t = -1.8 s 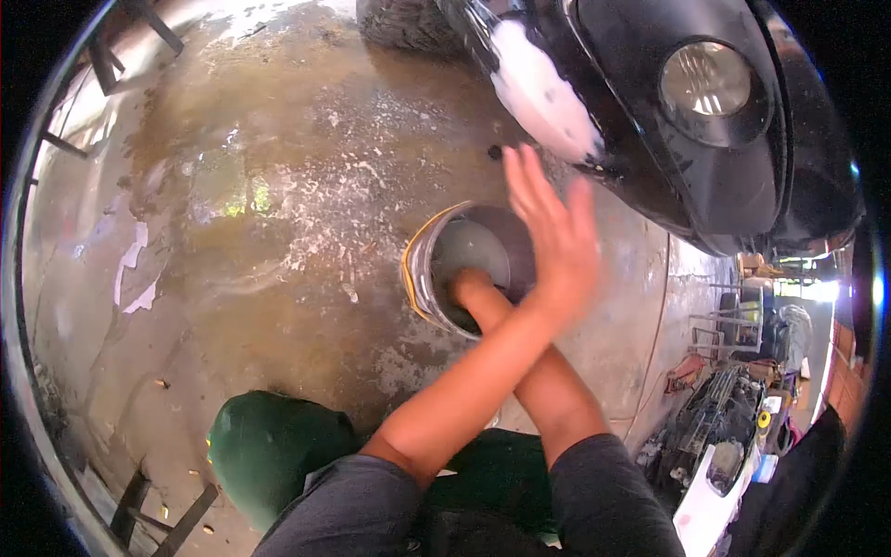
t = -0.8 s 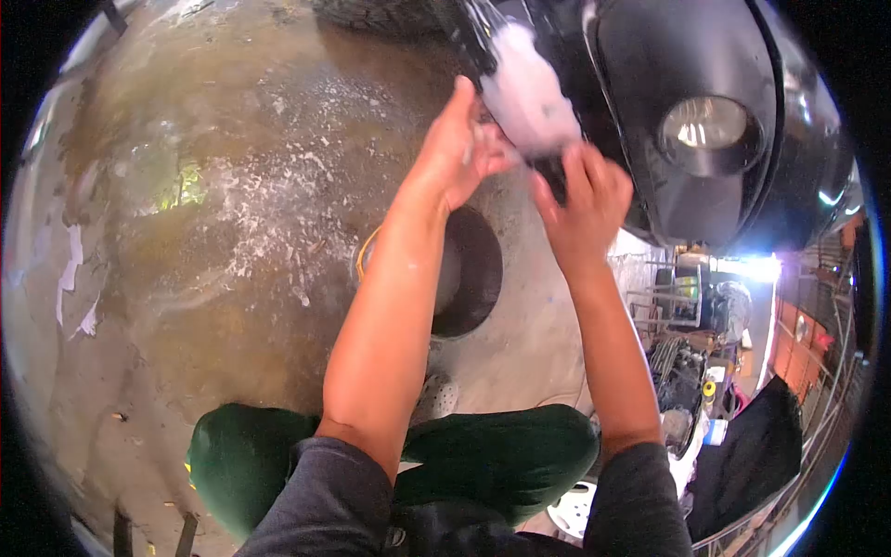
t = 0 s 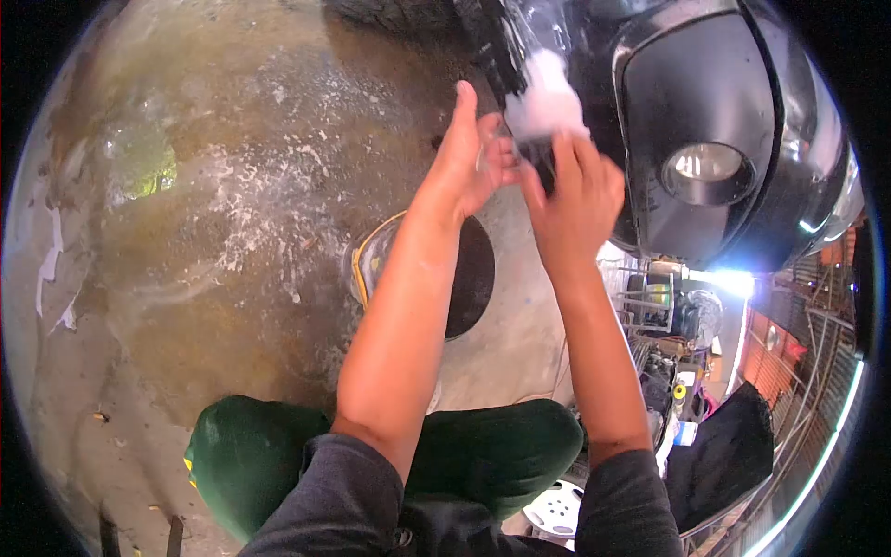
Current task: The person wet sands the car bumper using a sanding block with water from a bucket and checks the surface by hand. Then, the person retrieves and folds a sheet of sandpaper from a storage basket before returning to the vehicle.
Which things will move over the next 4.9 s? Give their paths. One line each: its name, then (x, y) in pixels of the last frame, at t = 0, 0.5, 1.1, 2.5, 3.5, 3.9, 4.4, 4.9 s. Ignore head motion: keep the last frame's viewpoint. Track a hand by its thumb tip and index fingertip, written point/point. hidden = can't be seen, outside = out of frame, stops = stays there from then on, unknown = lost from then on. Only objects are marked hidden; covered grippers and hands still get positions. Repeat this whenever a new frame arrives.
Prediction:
sanding block with black sandpaper: (542, 160) (552, 177) (505, 81) (554, 294) (483, 295) (516, 260) (570, 200) (550, 159)
left hand: (465, 82)/(525, 114) (459, 78)/(517, 115) (455, 84)/(518, 117) (548, 129)/(486, 96) (567, 182)/(504, 108) (528, 114)/(501, 106) (534, 103)/(522, 115) (531, 87)/(529, 110)
right hand: (531, 168)/(558, 134) (539, 181)/(564, 145) (502, 88)/(524, 45) (548, 305)/(566, 281) (488, 310)/(485, 284) (398, 292)/(395, 285) (559, 209)/(592, 187) (555, 177)/(577, 153)

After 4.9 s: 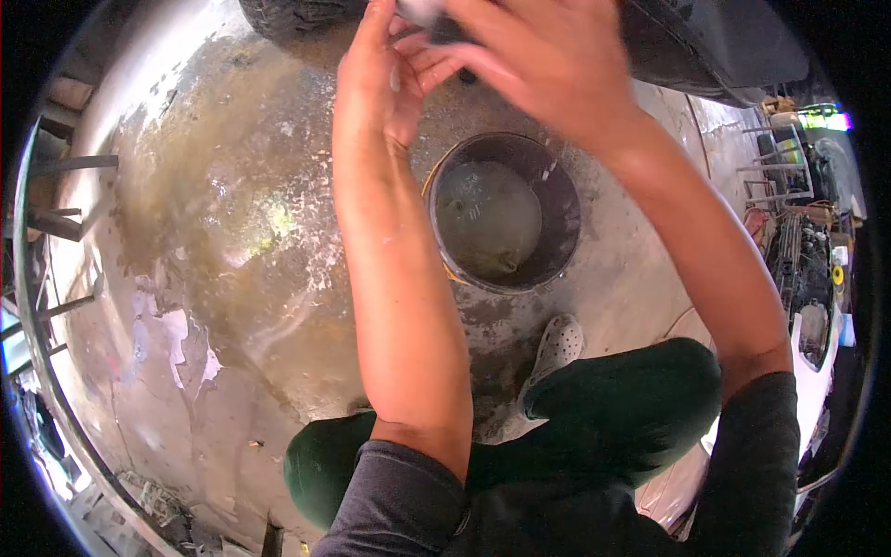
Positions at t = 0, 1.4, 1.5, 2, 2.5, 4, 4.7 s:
sanding block with black sandpaper: (452, 28) (504, 47) (566, 57) (485, 41) (409, 22) (603, 202) hidden
left hand: outside outside/(426, 9) outside/(422, 10) (322, 16)/(420, 19) (329, 28)/(417, 17) (602, 50)/(478, 22) (514, 197)/(511, 198)
right hand: (489, 42)/outside (512, 66)/(493, 11) (555, 76)/(552, 28) (507, 60)/(475, 5) (441, 36)/outside (596, 213)/(592, 174) (507, 250)/(506, 239)

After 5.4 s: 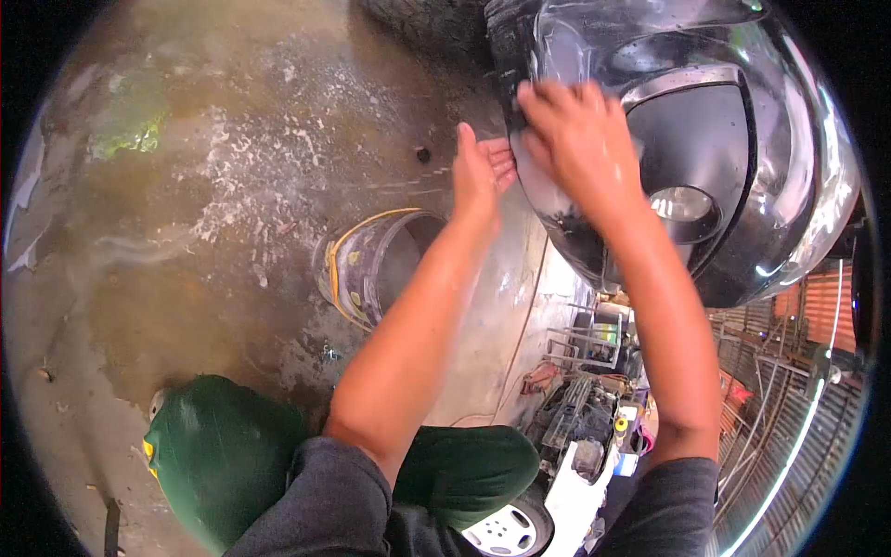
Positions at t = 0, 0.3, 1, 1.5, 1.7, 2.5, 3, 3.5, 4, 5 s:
sanding block with black sandpaper: hidden hidden hidden hidden hidden (521, 108) (516, 308) (516, 309) (506, 312) (494, 308)
left hand: (460, 122)/(511, 140) (462, 120)/(515, 140) (463, 114)/(514, 138) (463, 112)/(516, 136) (459, 114)/(511, 139) (473, 102)/(513, 134) (563, 121)/(525, 74) (573, 198)/(542, 140) (555, 115)/(531, 64) (562, 252)/(550, 199)
right hand: (541, 129)/(530, 87) (555, 187)/(536, 155) (552, 201)/(532, 173) (548, 179)/(523, 141) (536, 160)/(522, 128) (525, 125)/(542, 87) (510, 317)/(528, 293) (506, 318)/(523, 297) (498, 320)/(512, 298) (478, 311)/(485, 287)

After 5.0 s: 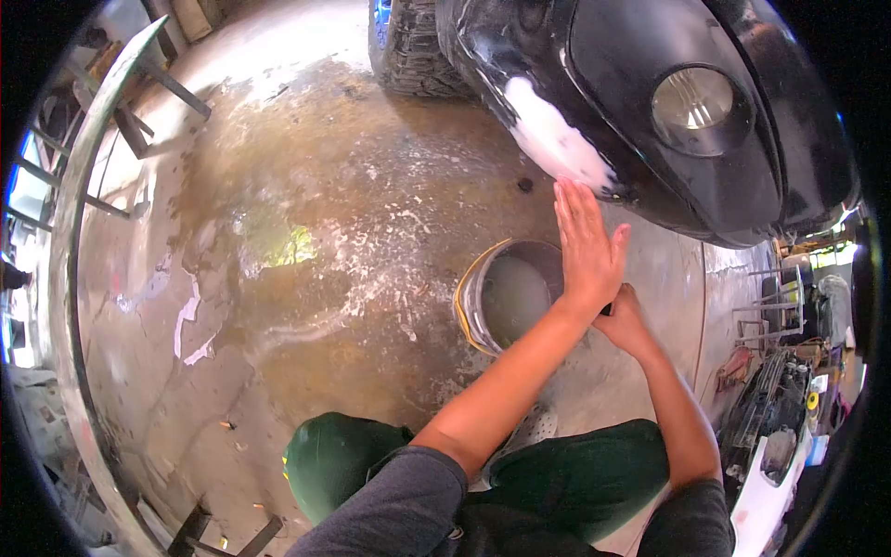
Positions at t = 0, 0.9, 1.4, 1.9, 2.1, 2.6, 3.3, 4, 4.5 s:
sanding block with black sandpaper: (606, 308) (536, 314) (582, 215) (570, 238) (567, 245) (504, 218) (481, 194) (465, 187) (449, 160)
left hand: (624, 225)/(579, 180) (625, 224)/(578, 184) (470, 149)/(503, 146) (496, 167)/(549, 161) (515, 195)/(558, 210) (484, 200)/(481, 202) (467, 178)/(463, 177) (448, 174)/(446, 175) (430, 152)/(432, 153)
right hand: (589, 315)/(592, 289) (541, 319)/(538, 302) (589, 233)/(588, 189) (562, 186)/(547, 146) (574, 247)/(575, 211) (536, 266)/(543, 242) (504, 292)/(508, 287) (511, 303)/(510, 292) (526, 312)/(534, 279)

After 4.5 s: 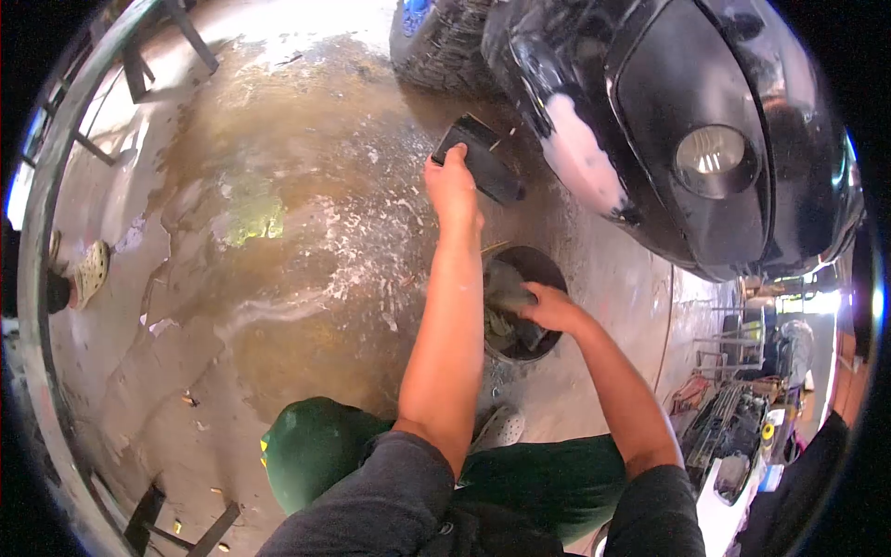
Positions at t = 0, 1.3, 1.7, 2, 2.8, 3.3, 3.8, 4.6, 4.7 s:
sanding block with black sandpaper: (476, 156) (470, 145) (443, 137) (477, 180) (530, 255) (563, 194) (598, 210) (562, 184) (544, 150)
left hand: (459, 145)/(459, 147) (444, 132)/(445, 126) (431, 152)/(448, 139) (458, 173)/(467, 170) (530, 231)/(482, 228) (575, 189)/(545, 183) (597, 206)/(572, 193) (572, 181)/(545, 169) (560, 156)/(531, 141)

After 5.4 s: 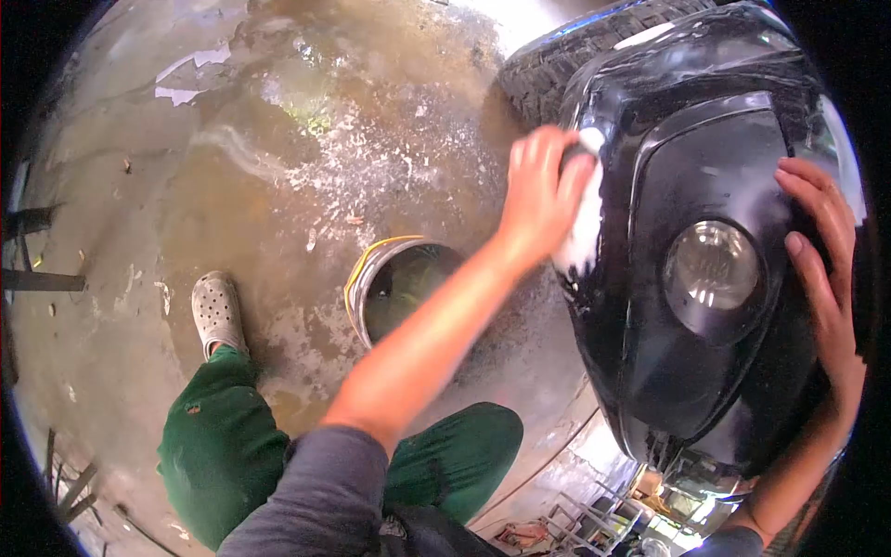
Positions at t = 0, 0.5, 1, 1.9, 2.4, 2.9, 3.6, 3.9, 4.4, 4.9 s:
sanding block with black sandpaper: (572, 156) (569, 143) (558, 240) (572, 290) (564, 230) (574, 157) (568, 210) (557, 190) (563, 266) (700, 291)
left hand: (588, 168)/(571, 136) (579, 153)/(565, 125) (570, 258)/(547, 217) (581, 301)/(563, 265) (578, 240)/(553, 204) (586, 169)/(570, 135) (579, 223)/(563, 183) (570, 199)/(556, 162) (578, 290)/(562, 245) (614, 295)/(567, 211)
right hand: (803, 238)/(789, 180) (798, 228)/(783, 170) (792, 234)/(778, 175) (793, 254)/(786, 199) (805, 260)/(795, 204) (716, 373)/(722, 364) (731, 343)/(719, 302) (739, 329)/(725, 279) (709, 340)/(696, 284) (715, 339)/(713, 256)

